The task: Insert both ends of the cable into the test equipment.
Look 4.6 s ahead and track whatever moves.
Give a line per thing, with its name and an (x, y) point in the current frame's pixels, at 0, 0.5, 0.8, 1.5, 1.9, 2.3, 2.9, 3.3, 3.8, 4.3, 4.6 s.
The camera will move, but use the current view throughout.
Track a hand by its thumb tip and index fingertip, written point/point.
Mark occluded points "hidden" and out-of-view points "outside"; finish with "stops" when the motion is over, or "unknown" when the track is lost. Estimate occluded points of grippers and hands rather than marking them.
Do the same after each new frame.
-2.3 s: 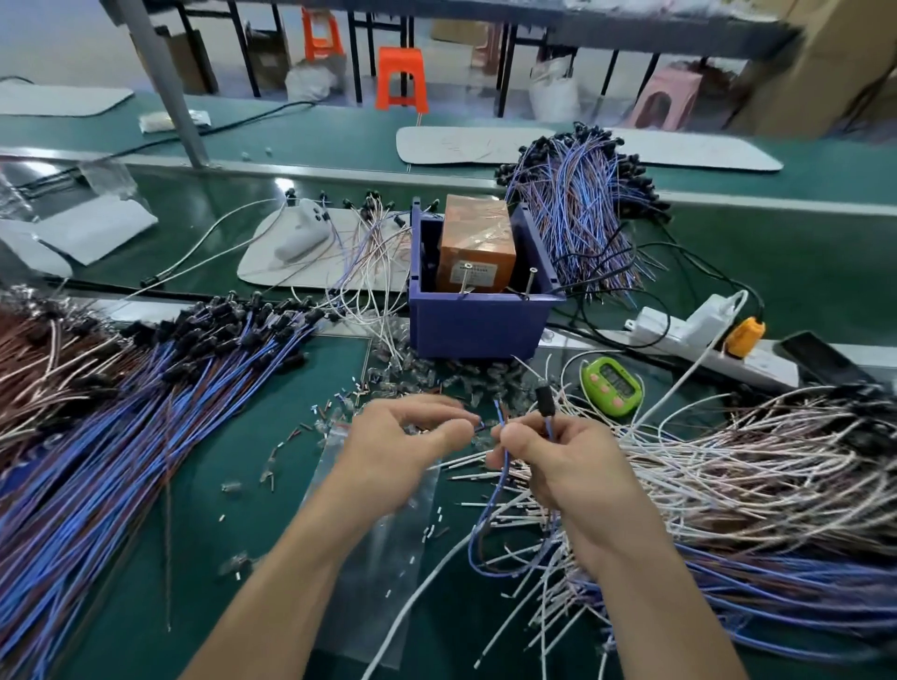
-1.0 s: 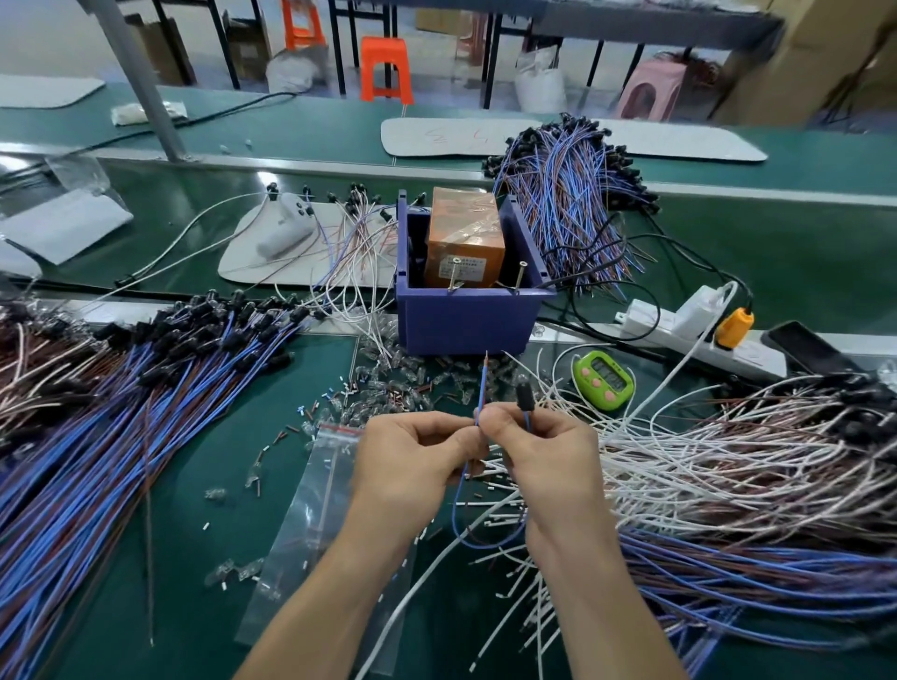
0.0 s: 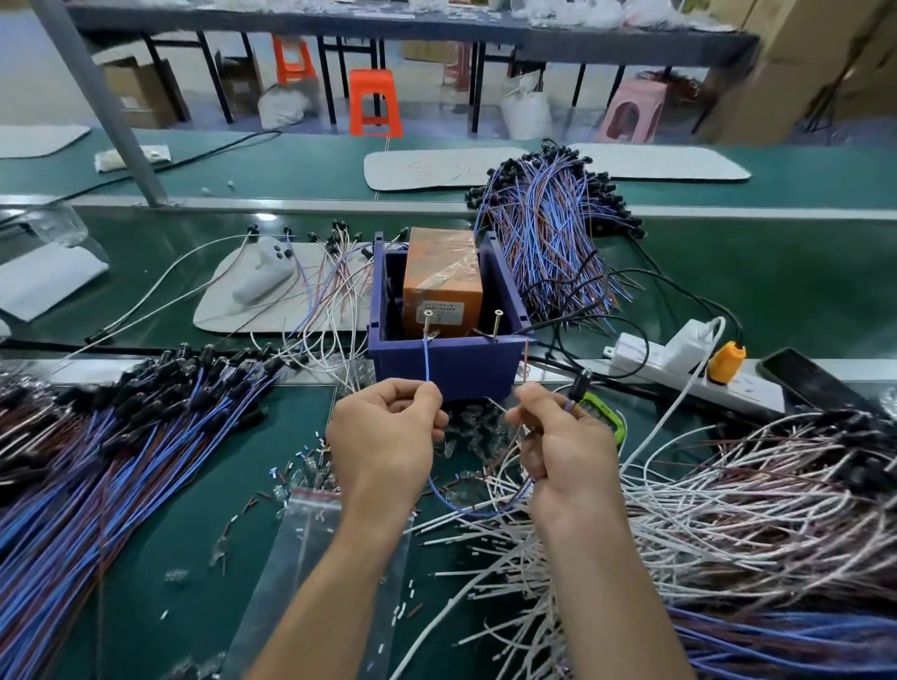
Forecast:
blue and brown cable with black socket: (476, 513) (483, 514) (474, 505) (478, 503) (474, 504) (477, 507) (491, 558) (604, 603) (803, 646) (792, 638) hidden
left hand: (430, 386)/(439, 397) (434, 389)/(446, 400) (421, 384)/(433, 394) (428, 380)/(438, 379) (431, 383)/(439, 382) (424, 386)/(434, 391) (495, 441)/(499, 443) (515, 460)/(526, 472) (636, 602)/(657, 610) (682, 620)/(685, 614) (727, 597)/(709, 555)
right hand: (518, 388)/(528, 402) (516, 382)/(528, 397) (508, 372)/(520, 385) (509, 370)/(518, 381) (497, 372)/(504, 383) (516, 381)/(520, 391) (500, 424)/(492, 431) (767, 485)/(707, 497) outside outside (860, 566)/(884, 645)

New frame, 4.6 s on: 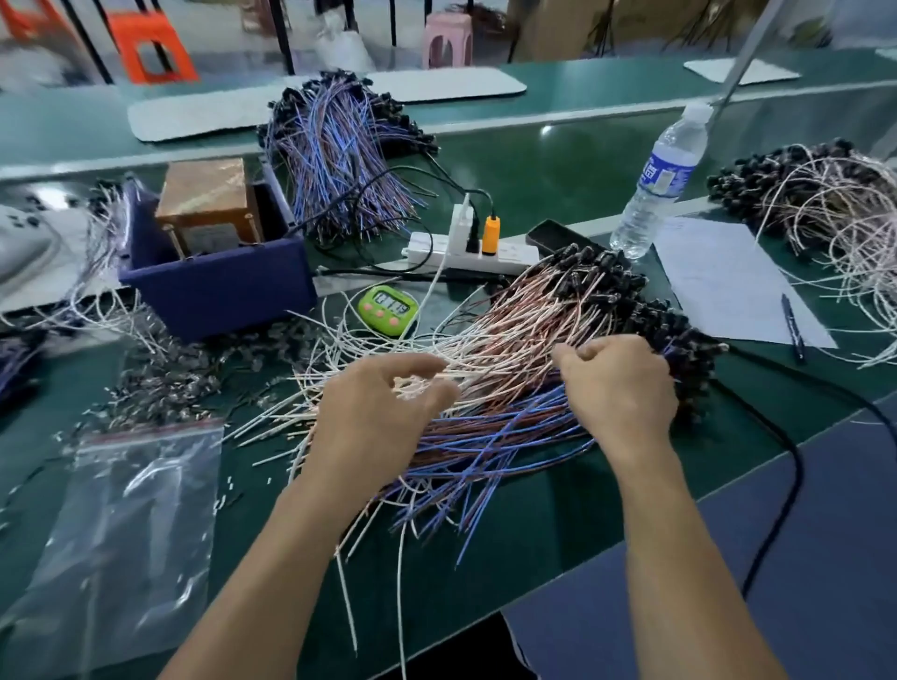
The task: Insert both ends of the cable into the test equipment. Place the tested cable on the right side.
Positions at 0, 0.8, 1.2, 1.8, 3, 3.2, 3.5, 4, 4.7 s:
blue cable with black socket: hidden hidden hidden hidden outside (6, 461) (48, 422) (34, 460) (57, 606)
left hand: (457, 384)/(447, 362) (8, 398)/(31, 419) outside outside outside outside outside outside (23, 443)/(24, 436)
right hand: (557, 341)/(574, 386) outside/(22, 419) outside outside (94, 307)/(69, 315) (146, 307)/(150, 303) (244, 319)/(245, 299) (173, 366)/(150, 338) (30, 474)/(15, 512)

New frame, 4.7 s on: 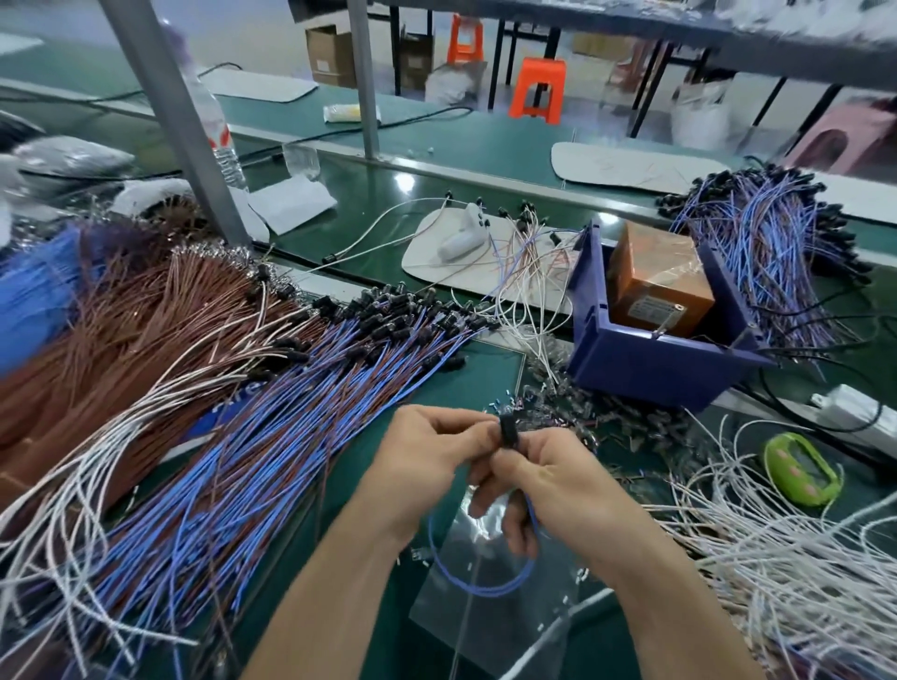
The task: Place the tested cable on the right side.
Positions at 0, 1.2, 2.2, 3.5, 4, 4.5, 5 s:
blue cable with black socket: (484, 592) (484, 573) (495, 576) (410, 389) hidden hidden hidden
blue and brown cable with black socket: hidden hidden hidden hidden hidden (420, 377) (448, 405)
left hand: (498, 430)/(510, 431) (478, 424)/(485, 429) (462, 431)/(468, 439) (414, 396)/(411, 375) (392, 389)/(402, 392) (412, 377)/(421, 372) (359, 434)/(363, 419)
right hand: (493, 458)/(478, 485) (469, 459)/(452, 466) (462, 486)/(458, 491) (468, 457)/(448, 453) (465, 397)/(447, 404) (431, 357)/(429, 367) (581, 310)/(566, 310)

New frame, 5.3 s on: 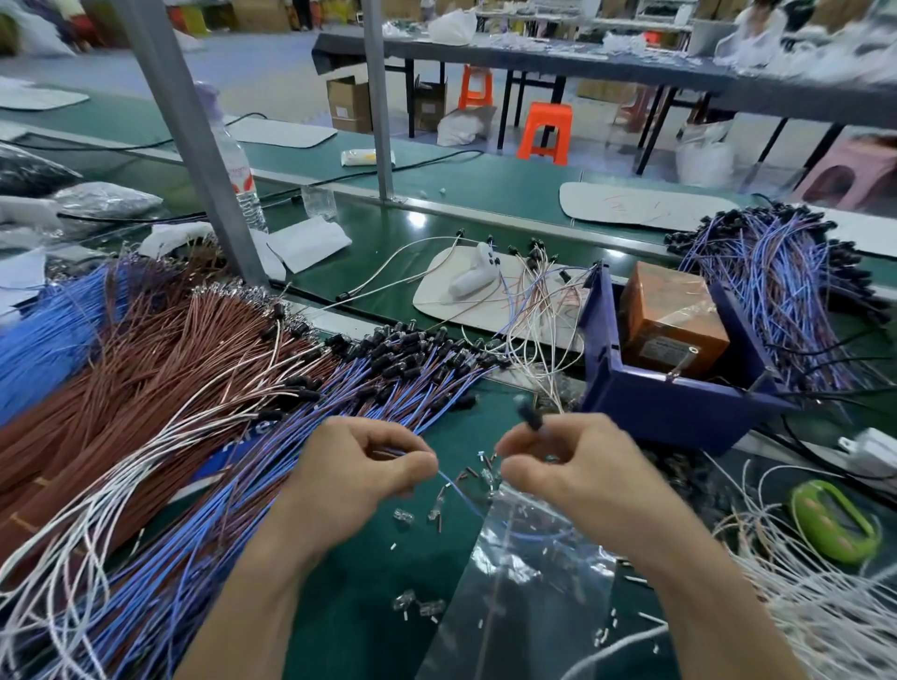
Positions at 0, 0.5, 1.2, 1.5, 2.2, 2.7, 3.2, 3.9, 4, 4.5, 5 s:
blue and brown cable with black socket: (512, 533) (559, 617) (568, 644) (584, 621) (669, 555) (686, 550) (684, 548) (694, 558) (704, 579) outside outside
left hand: (433, 466)/(436, 460) (468, 449)/(470, 448) (532, 494)/(538, 489) (533, 442)/(552, 466) (623, 394)/(629, 416) (656, 401)/(664, 422) (665, 405)/(675, 426) (672, 411)/(691, 418) (704, 440)/(716, 439) (801, 544)/(798, 538) (852, 666)/outside
right hand: (497, 467)/(496, 453) (496, 481)/(506, 508) (520, 497)/(529, 527) (614, 475)/(606, 483) (751, 455)/(750, 458) (769, 452)/(759, 454) (750, 439)/(741, 445) (752, 447)/(764, 463) (736, 459)/(752, 479) (797, 543)/(795, 568) outside

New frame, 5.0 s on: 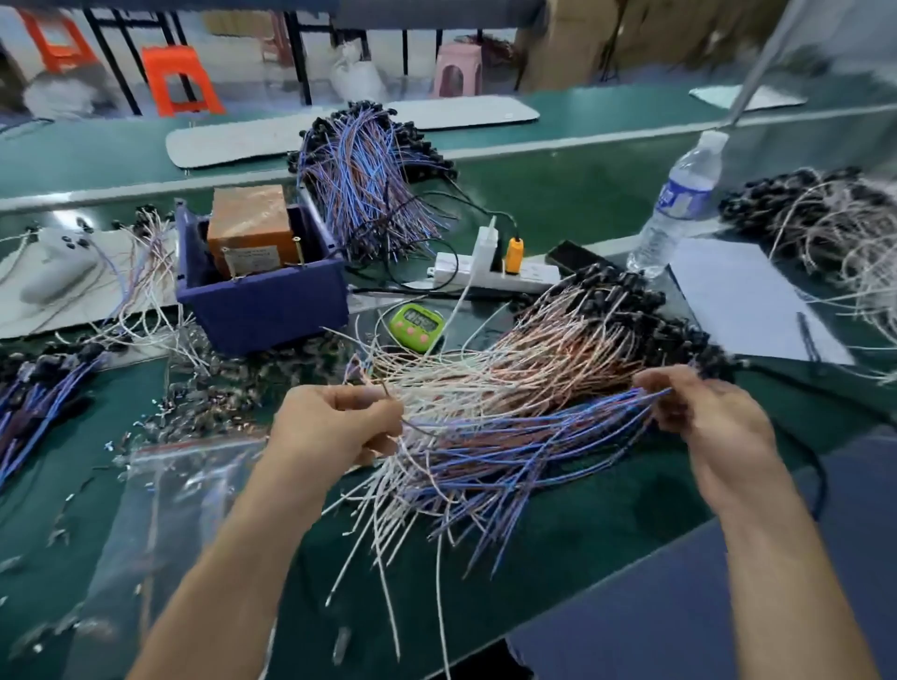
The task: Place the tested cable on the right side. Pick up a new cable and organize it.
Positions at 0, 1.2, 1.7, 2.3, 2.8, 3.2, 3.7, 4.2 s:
left hand: (397, 411)/(395, 418) (395, 399)/(413, 377) (208, 431)/(181, 375) (35, 494)/outside outside outside (5, 460)/(8, 441) outside
right hand: (670, 365)/(638, 380) (490, 399)/(482, 420) (226, 388)/(263, 428) (83, 401)/(19, 404) (126, 381)/(74, 382) (123, 378)/(81, 392) (25, 331)/(3, 324) (166, 402)/(139, 381)

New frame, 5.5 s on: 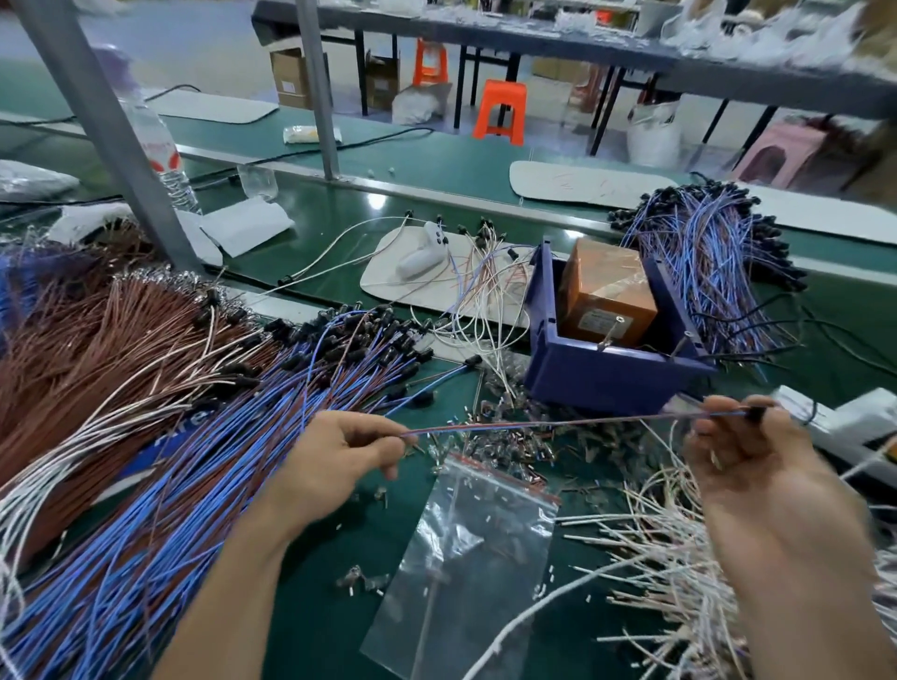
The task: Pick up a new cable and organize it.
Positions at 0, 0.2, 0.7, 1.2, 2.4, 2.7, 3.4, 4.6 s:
blue and brown cable with black socket: (540, 423) (538, 474) (573, 589) (600, 648) (553, 618) (580, 562) (609, 504) (613, 504)
left hand: (401, 447)/(418, 440) (388, 425)/(402, 422) (519, 475)/(529, 474) (517, 436)/(532, 458) (564, 448)/(581, 441) (537, 390)/(551, 390) (577, 365)/(583, 362) (592, 362)/(598, 355)
right hand: (768, 407)/(752, 399) (772, 417)/(754, 428) (510, 486)/(514, 482) (529, 476)/(534, 506) (561, 463)/(558, 475) (641, 441)/(634, 453) (687, 392)/(690, 405) (670, 396)/(676, 403)

